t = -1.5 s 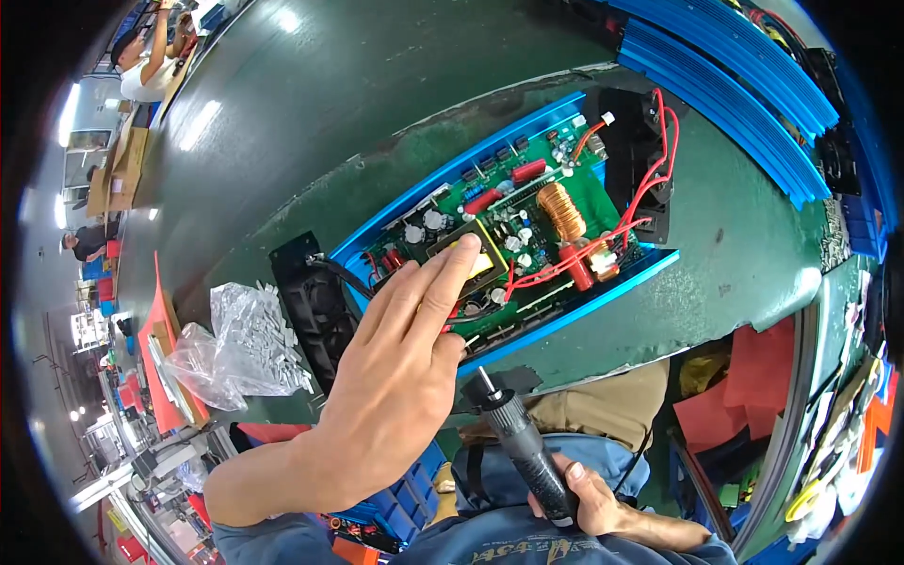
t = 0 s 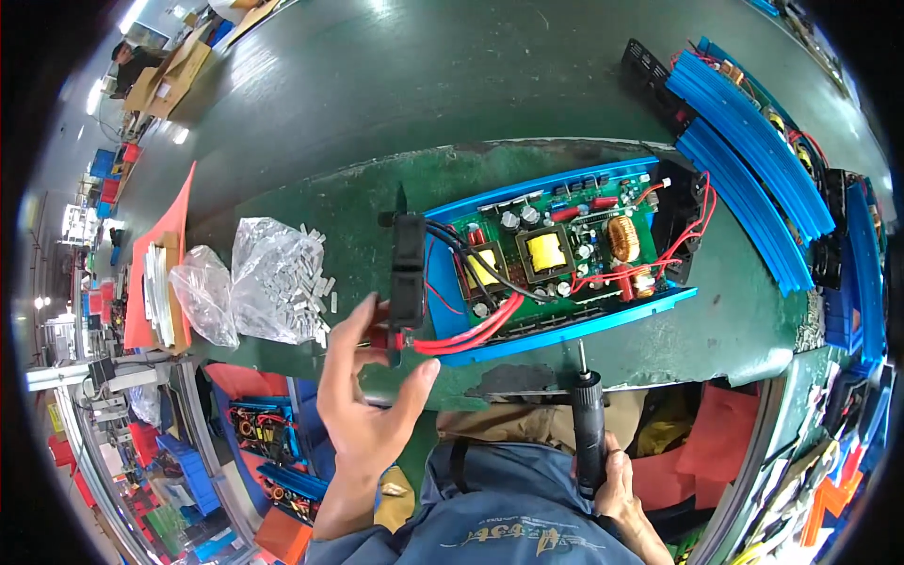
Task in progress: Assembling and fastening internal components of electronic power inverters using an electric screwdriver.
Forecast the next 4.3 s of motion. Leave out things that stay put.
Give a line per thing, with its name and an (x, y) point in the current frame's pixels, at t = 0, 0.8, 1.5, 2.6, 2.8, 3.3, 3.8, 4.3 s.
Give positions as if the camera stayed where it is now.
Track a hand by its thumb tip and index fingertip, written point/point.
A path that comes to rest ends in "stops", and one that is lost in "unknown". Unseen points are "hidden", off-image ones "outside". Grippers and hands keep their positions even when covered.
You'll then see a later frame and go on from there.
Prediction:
black electric screwdriver: (589, 429) (574, 434) (557, 426) (517, 415) (514, 415) (511, 421) (524, 454) (526, 456)
black end panel with fans and red terminal: (404, 275) (422, 201) (478, 200) stops
left hand: (434, 366)/(376, 303) (591, 201)/(602, 146) (328, 302)/(322, 293) (443, 308)/(443, 296) (440, 308)/(441, 298) (439, 305)/(446, 300) (463, 342)/(468, 333) (445, 369)/(475, 343)
right hand: (617, 454)/(578, 442) (602, 459)/(566, 448) (587, 455)/(554, 434) (540, 454)/(536, 430) (537, 455)/(535, 431) (545, 449)/(526, 443) (561, 463)/(507, 467) (567, 468)/(506, 477)

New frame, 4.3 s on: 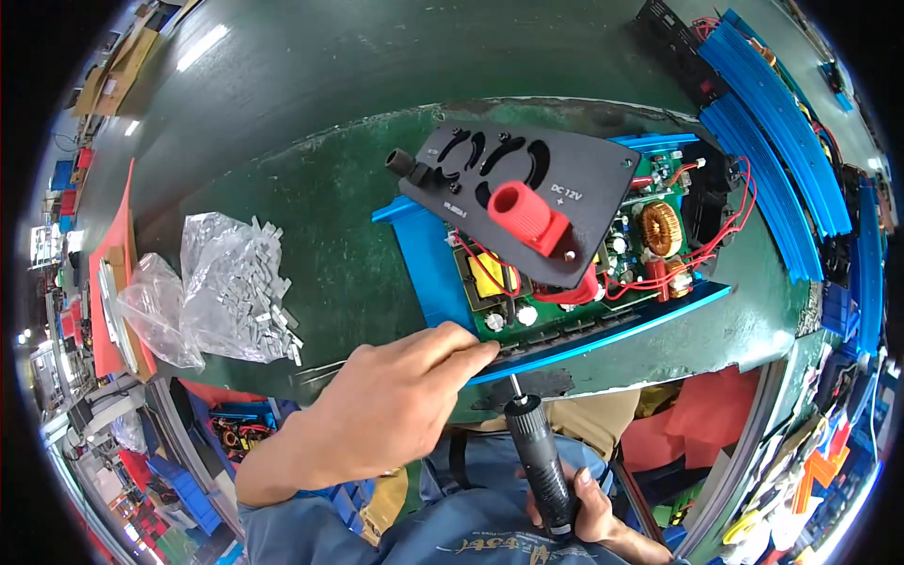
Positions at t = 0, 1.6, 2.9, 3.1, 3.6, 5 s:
black electric screwdriver: (541, 460) (752, 311) stops
blue inverter housing with circuit board: (572, 268) (587, 236) (589, 246) (600, 249) stops
black end panel with fans and red terminal: (516, 195) (529, 271) (746, 249) (758, 241) stops
metal tweezers: (319, 371) (319, 371) (319, 371) (319, 371) (346, 362) hidden
left hand: (450, 388)/(485, 355) (548, 180)/(472, 219) (569, 327)/(595, 346) (411, 390)/(415, 373) (346, 363)/(335, 360) (274, 358)/(278, 330)
right hand: (585, 469)/(516, 477) (743, 360)/(778, 334) (758, 246)/(755, 218) (733, 313)/(780, 281) (671, 341)/(678, 322) (322, 409)/(292, 392)

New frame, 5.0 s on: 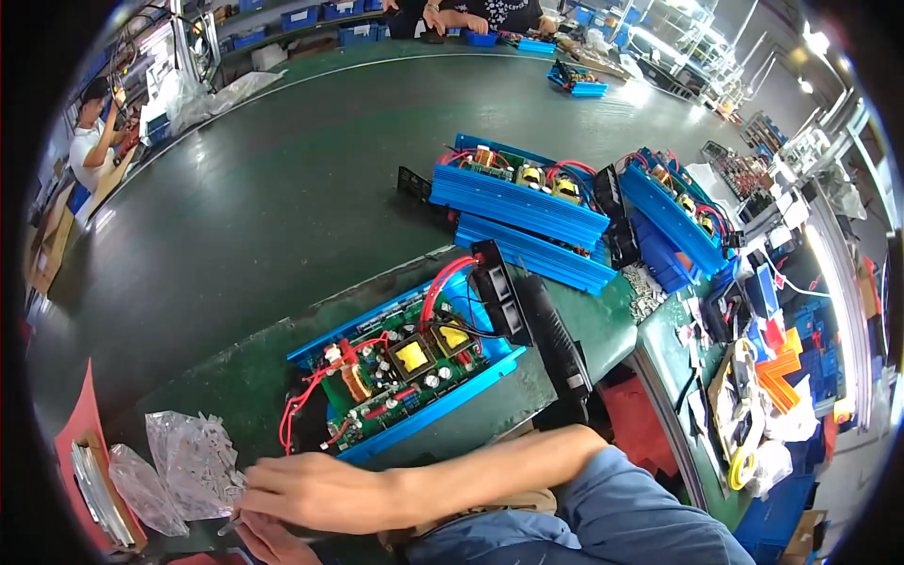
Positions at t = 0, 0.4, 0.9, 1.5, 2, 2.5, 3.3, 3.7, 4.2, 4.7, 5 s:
black electric screwdriver: (555, 343) (555, 343) (555, 343) (547, 336) (503, 469) (473, 468) (514, 485) (516, 488) (510, 487) stops
metal tweezers: hidden (341, 467) (420, 439) (382, 433) (388, 392) (395, 392) (423, 427) (422, 435) (446, 431) (461, 446) (467, 452)
small metal clamp strip: hidden (436, 453) (476, 427) (416, 417) (407, 381) (410, 383) (458, 398) (459, 396) (461, 397) (461, 397) hidden
left hand: (240, 512)/(237, 494) (344, 468)/(338, 458) (424, 447)/(409, 428) (389, 431)/(384, 425) (374, 388)/(369, 375) (385, 386)/(377, 373) (427, 420)/(426, 412) (435, 425)/(436, 409) (433, 428)/(433, 401) (442, 434)/(443, 406) (440, 430)/(438, 410)
right hand: (275, 506)/(253, 494) (444, 457)/(429, 438) (488, 423)/(475, 394) (560, 372)/(572, 338) (517, 519)/(516, 489) (499, 510)/(495, 472) (548, 470)/(507, 511) (553, 471)/(503, 520) (526, 501)/(500, 511) (551, 472)/(494, 513) (541, 477)/(504, 506)

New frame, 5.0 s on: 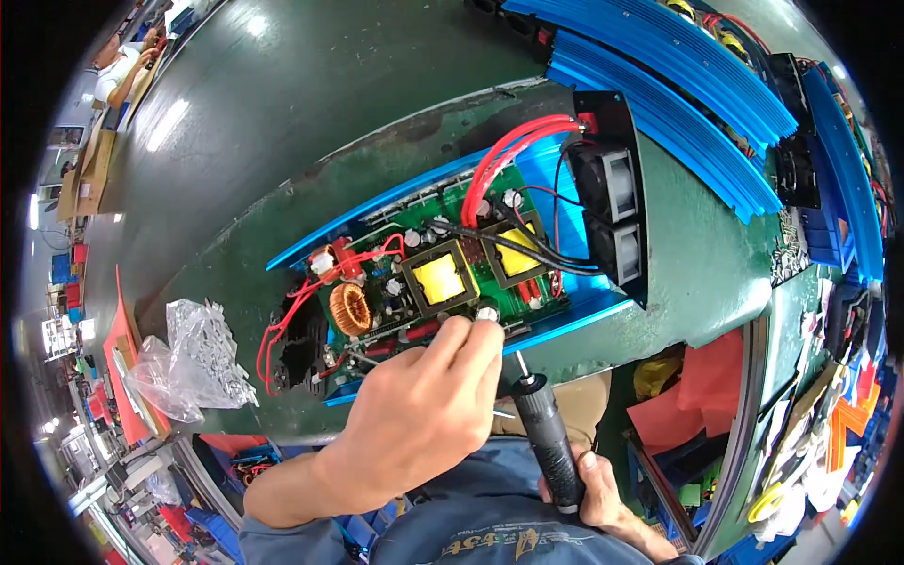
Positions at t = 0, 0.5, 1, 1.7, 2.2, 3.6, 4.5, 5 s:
black electric screwdriver: (548, 439) (572, 416) (583, 409) (544, 410) (542, 423) (509, 425) (513, 428) (522, 432)
metal tweezers: (499, 412) (512, 371) (230, 397) (254, 384) (260, 394) stops
left hand: (468, 377)/(472, 345) (466, 364)/(463, 347) (225, 324)/(212, 306) (233, 331)/(228, 317) (232, 341)/(226, 332) (218, 348)/(219, 318) (375, 336)/(373, 323) (438, 340)/(432, 326)
right hand: (586, 456)/(533, 458) (606, 432)/(552, 430) (610, 432)/(565, 415) (577, 434)/(543, 436) (571, 450)/(539, 431) (552, 444)/(505, 441) (559, 443)/(514, 455) (563, 449)/(520, 456)

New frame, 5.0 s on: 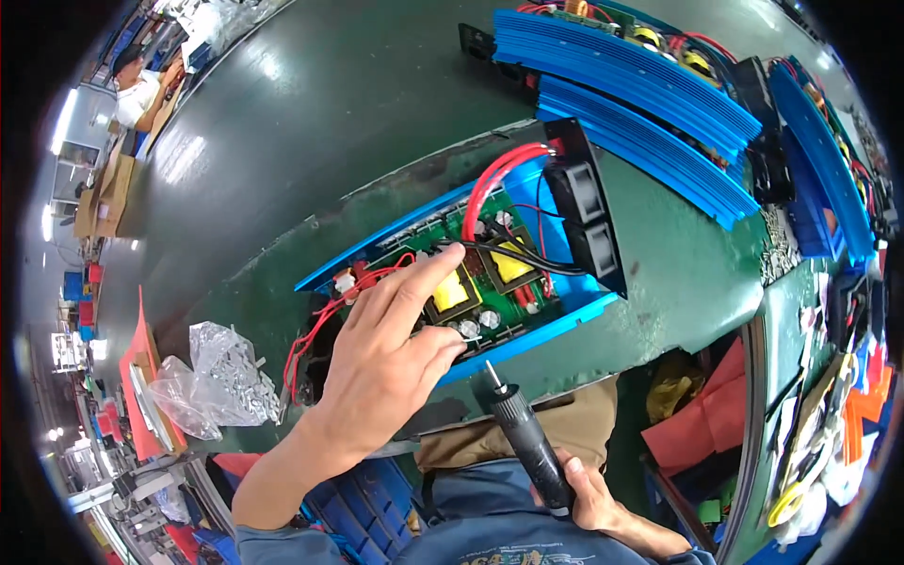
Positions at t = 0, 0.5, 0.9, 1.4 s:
left hand: (449, 352)/(443, 338) (450, 361)/(448, 341) (443, 364)/(452, 344) (448, 387)/(460, 351)

